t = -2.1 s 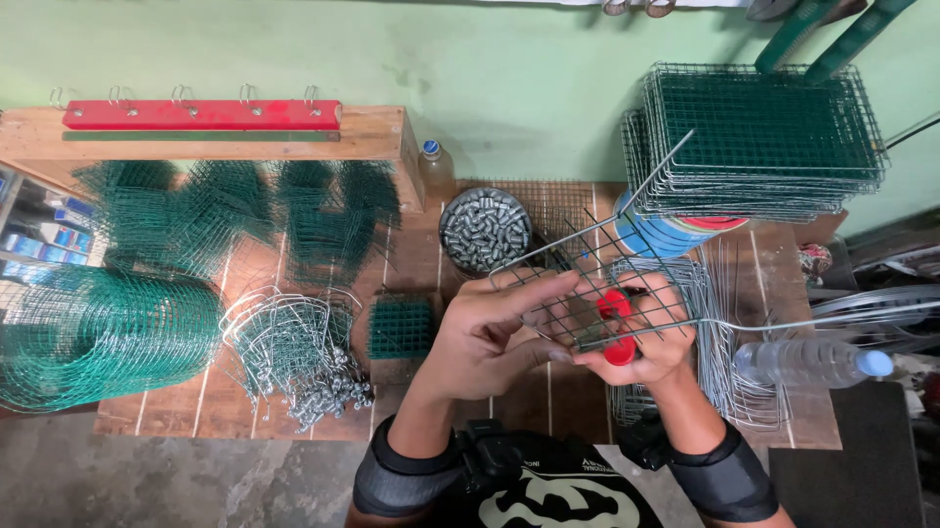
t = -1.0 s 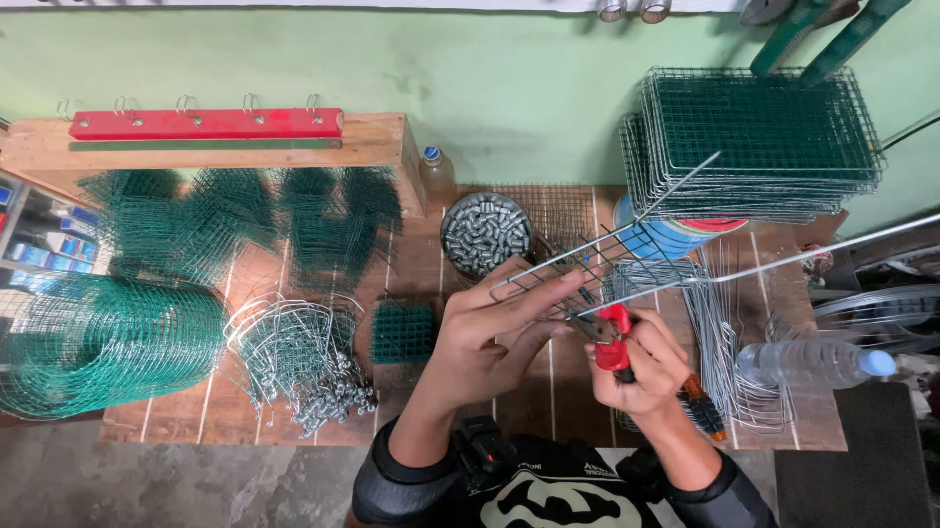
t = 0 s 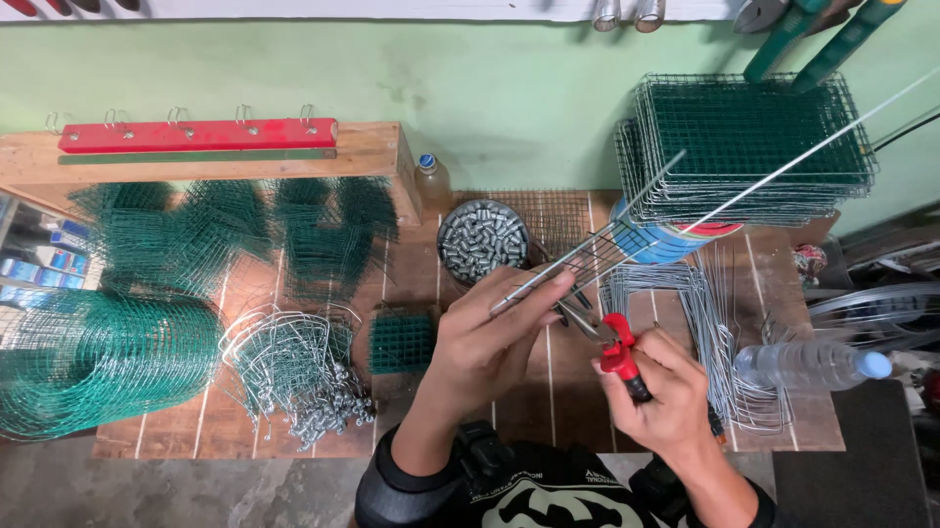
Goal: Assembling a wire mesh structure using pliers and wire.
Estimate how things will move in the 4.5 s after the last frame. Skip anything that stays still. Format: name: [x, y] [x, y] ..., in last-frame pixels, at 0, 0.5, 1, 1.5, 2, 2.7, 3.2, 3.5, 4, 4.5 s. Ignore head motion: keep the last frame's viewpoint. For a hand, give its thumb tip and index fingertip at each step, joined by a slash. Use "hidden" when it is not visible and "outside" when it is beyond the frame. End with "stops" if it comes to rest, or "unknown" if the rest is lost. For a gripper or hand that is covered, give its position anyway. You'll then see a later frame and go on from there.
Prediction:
bent wire frame with green mesh piece: [587, 264] [576, 273] [599, 305] [595, 295] [590, 285] [589, 292] [584, 282] [560, 260] [550, 232] [563, 245]
red-handled needle-nose pliers: [615, 346] [623, 347] [621, 349] [619, 351] [621, 344] [627, 350] [633, 353] [620, 337] [703, 246] [685, 229]
left hand: [557, 312]/[567, 272] [554, 352]/[555, 252] [554, 383]/[583, 275] [562, 372]/[583, 270] [556, 354]/[566, 271] [561, 353]/[567, 283] [573, 343]/[574, 284] [563, 317]/[555, 250] [556, 299]/[523, 219] [571, 310]/[470, 204]
right hand: [601, 363]/[613, 360] [605, 355]/[622, 345] [590, 361]/[619, 345] [603, 348]/[621, 344] [591, 357]/[625, 345] [589, 378]/[630, 347] [613, 350]/[636, 354] [611, 354]/[620, 345] [672, 305]/[675, 326] [620, 279]/[653, 305]

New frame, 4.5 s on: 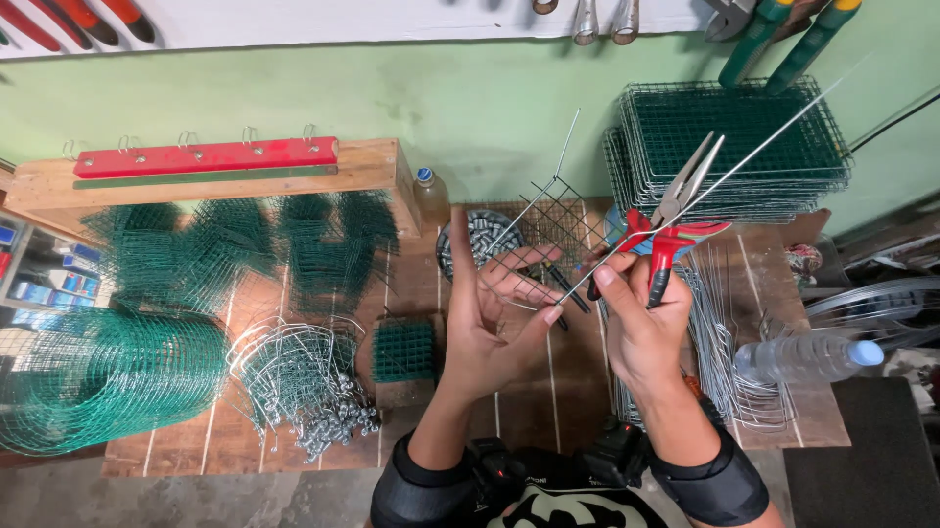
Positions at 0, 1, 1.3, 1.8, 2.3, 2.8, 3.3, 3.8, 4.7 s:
bent wire frame with green mesh piece: [546, 246] [545, 249] [547, 252] [566, 256] [498, 236] [491, 251] [483, 258] [482, 263] [486, 276]
red-handled needle-nose pliers: [661, 227] [644, 237] [644, 239] [663, 242] [596, 289] [595, 311] [587, 312] [584, 315] [587, 304]
left hand: [555, 307]/[456, 211] [562, 300]/[505, 214] [567, 305]/[520, 218] [576, 303]/[553, 239] [529, 270]/[515, 226] [523, 283]/[504, 239] [516, 288]/[495, 246] [509, 288]/[491, 247] [510, 313]/[493, 263]
right hand: [603, 278]/[635, 302] [610, 296]/[629, 316] [611, 296]/[630, 310] [605, 280]/[628, 304] [589, 322]/[581, 321] [584, 341]/[593, 324] [576, 340]/[583, 321] [576, 342]/[582, 336] [572, 339]/[583, 316]

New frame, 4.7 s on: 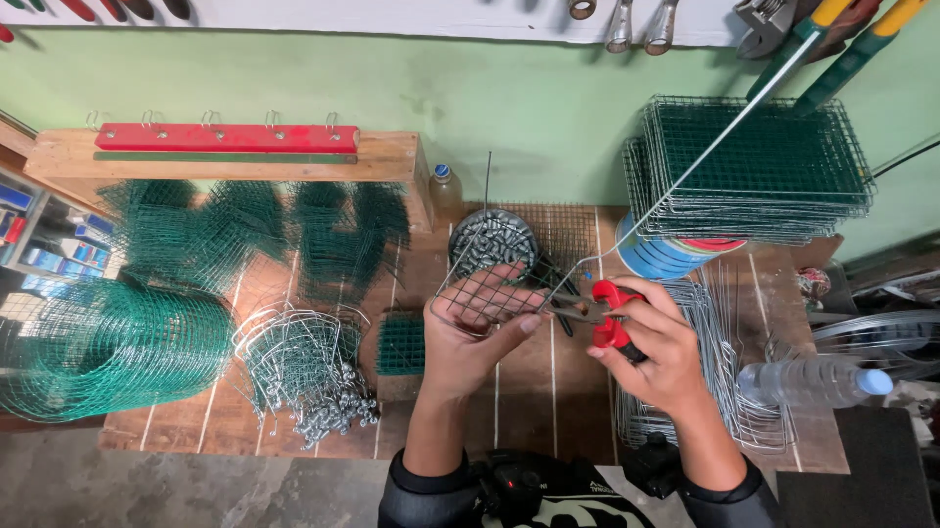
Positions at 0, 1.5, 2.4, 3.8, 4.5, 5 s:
bent wire frame with green mesh piece: [508, 282] [516, 307] [568, 322] [476, 307] [529, 309] [564, 324]
red-handled needle-nose pliers: [607, 317] [609, 333] [656, 340] [585, 352] [632, 355] [658, 346]
left hand: [530, 320]/[516, 269] [541, 353]/[536, 295] [597, 350]/[580, 310] [511, 329]/[511, 314] [558, 341]/[526, 272] [584, 376]/[575, 290]
right hand: [589, 351]/[602, 329] [601, 336]/[607, 326] [651, 350]/[665, 345] [577, 369]/[596, 360] [616, 384]/[632, 370] [633, 365]/[671, 351]

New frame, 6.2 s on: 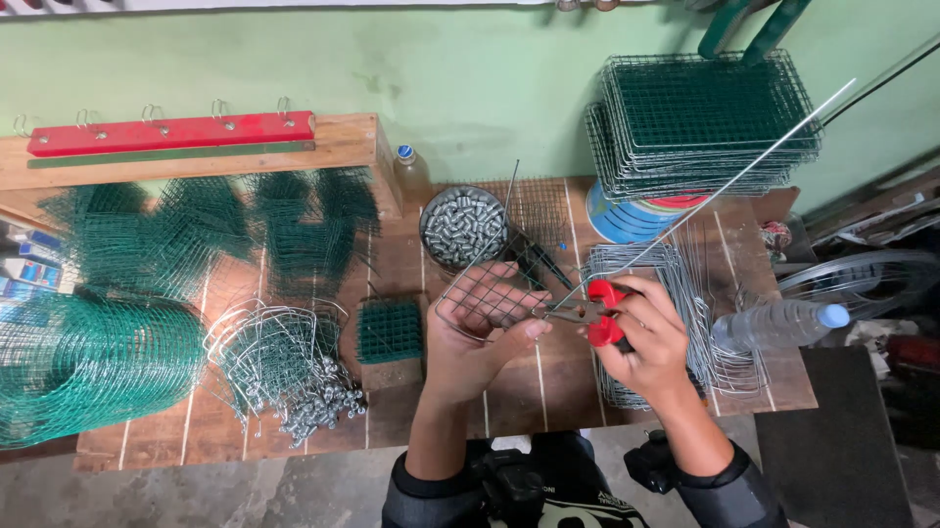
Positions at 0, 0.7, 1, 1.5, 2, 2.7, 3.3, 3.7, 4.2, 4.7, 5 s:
bent wire frame with green mesh piece: [502, 296] [493, 291] [476, 270] [481, 269] [512, 274] [516, 254] [516, 259] [514, 257] [527, 276] [486, 233] [480, 223]
red-handled needle-nose pliers: [601, 314] [580, 329] [609, 281] [587, 221] [604, 207] [618, 223] [616, 209] [625, 193] [608, 190] [612, 182] [576, 202]
left hand: [539, 329]/[515, 269] [526, 321]/[500, 268] [506, 292]/[479, 247] [508, 291]/[492, 254] [476, 272]/[485, 248] [483, 268]/[466, 231] [472, 269]/[452, 231] [480, 286]/[451, 236] [504, 313]/[495, 283] [496, 282]/[467, 258] [493, 266]/[463, 246]
right hand: [586, 325]/[603, 315] [568, 351]/[582, 343] [603, 302]/[570, 311] [542, 265]/[573, 286] [562, 255]/[596, 275] [569, 263]/[601, 286] [572, 254]/[610, 271] [572, 241]/[611, 259] [569, 238]/[607, 258] [573, 234]/[597, 251] [532, 264]/[568, 270]

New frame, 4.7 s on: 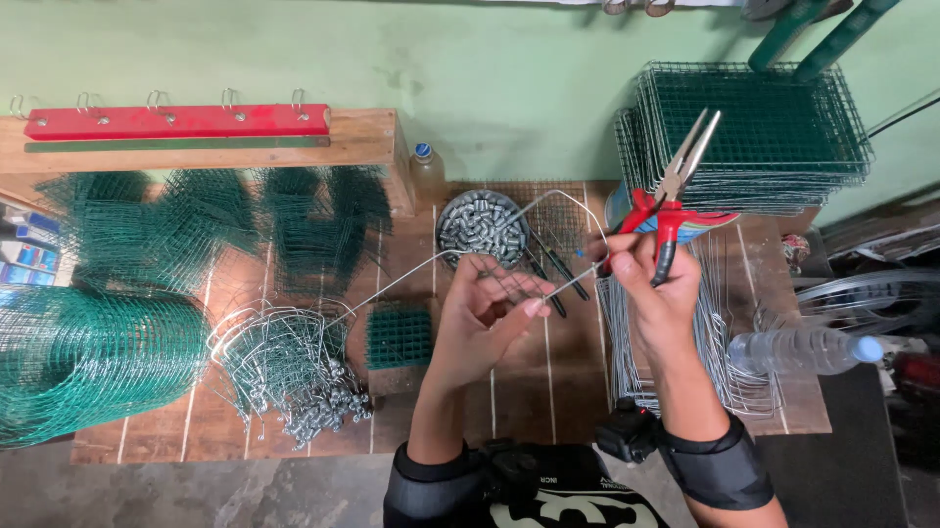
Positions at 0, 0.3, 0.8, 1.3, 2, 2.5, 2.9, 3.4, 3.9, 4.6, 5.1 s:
bent wire frame with green mesh piece: [526, 252] [519, 240] [516, 240] [504, 233] [483, 223] [489, 224] [492, 225] [496, 226] [493, 234] [534, 263] [543, 263]
red-handled needle-nose pliers: [662, 208] [620, 224] [605, 225] [605, 221] [563, 291] [567, 299] [571, 302] [574, 305] [581, 307] [604, 302] [607, 310]
left hand: [534, 304]/[506, 278] [532, 287]/[501, 264] [536, 284]/[499, 260] [525, 270]/[495, 253] [506, 257]/[477, 233] [511, 259]/[480, 228] [511, 260]/[485, 230] [514, 261]/[487, 231] [516, 263]/[501, 241] [539, 316]/[530, 258] [545, 316]/[539, 262]
right hand: [616, 258]/[641, 278] [569, 286]/[606, 294] [557, 291]/[594, 292] [573, 268]/[593, 288] [555, 324]/[576, 332] [561, 332]/[575, 333] [562, 331]/[570, 322] [565, 335]/[580, 337] [572, 335]/[585, 330] [600, 306]/[607, 296] [602, 308]/[610, 299]

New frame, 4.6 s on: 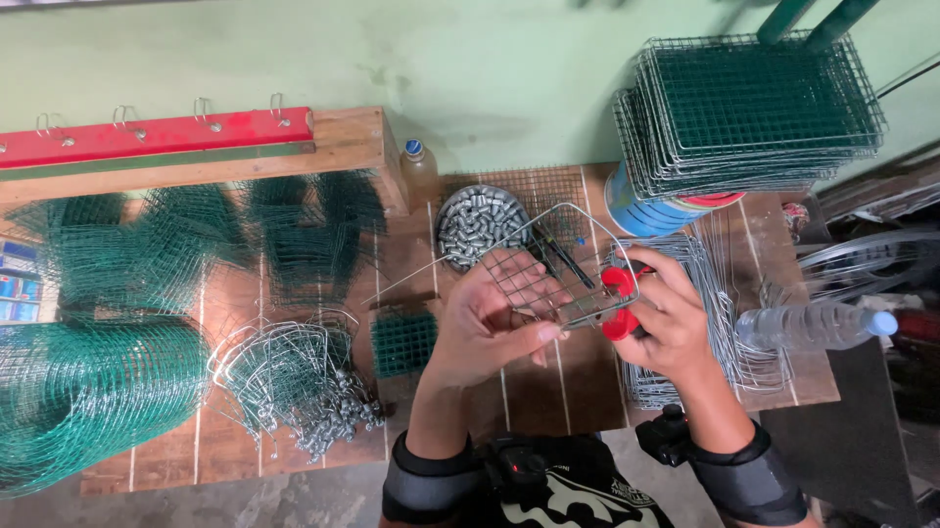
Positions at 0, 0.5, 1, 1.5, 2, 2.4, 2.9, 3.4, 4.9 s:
bent wire frame with green mesh piece: [540, 271] [550, 271] [534, 261] [539, 259] [528, 266] [538, 276] [526, 250] [554, 266] [516, 233]
red-handled needle-nose pliers: [614, 302] [618, 310] [615, 308] [609, 317] [603, 317] [599, 317] [604, 312] [621, 308] [563, 339]
left hand: [550, 329]/[536, 266] [556, 329]/[545, 269] [557, 309]/[535, 260] [557, 302]/[530, 262] [554, 291]/[524, 262] [560, 289]/[533, 276] [543, 294]/[514, 251] [550, 319]/[546, 249] [531, 281]/[496, 225]
right hand: [610, 307]/[617, 296] [612, 307]/[620, 299] [613, 300]/[622, 302] [608, 314]/[610, 309] [602, 327]/[607, 321] [595, 337]/[596, 326] [599, 328]/[606, 319] [607, 320]/[635, 306] [562, 354]/[576, 349]

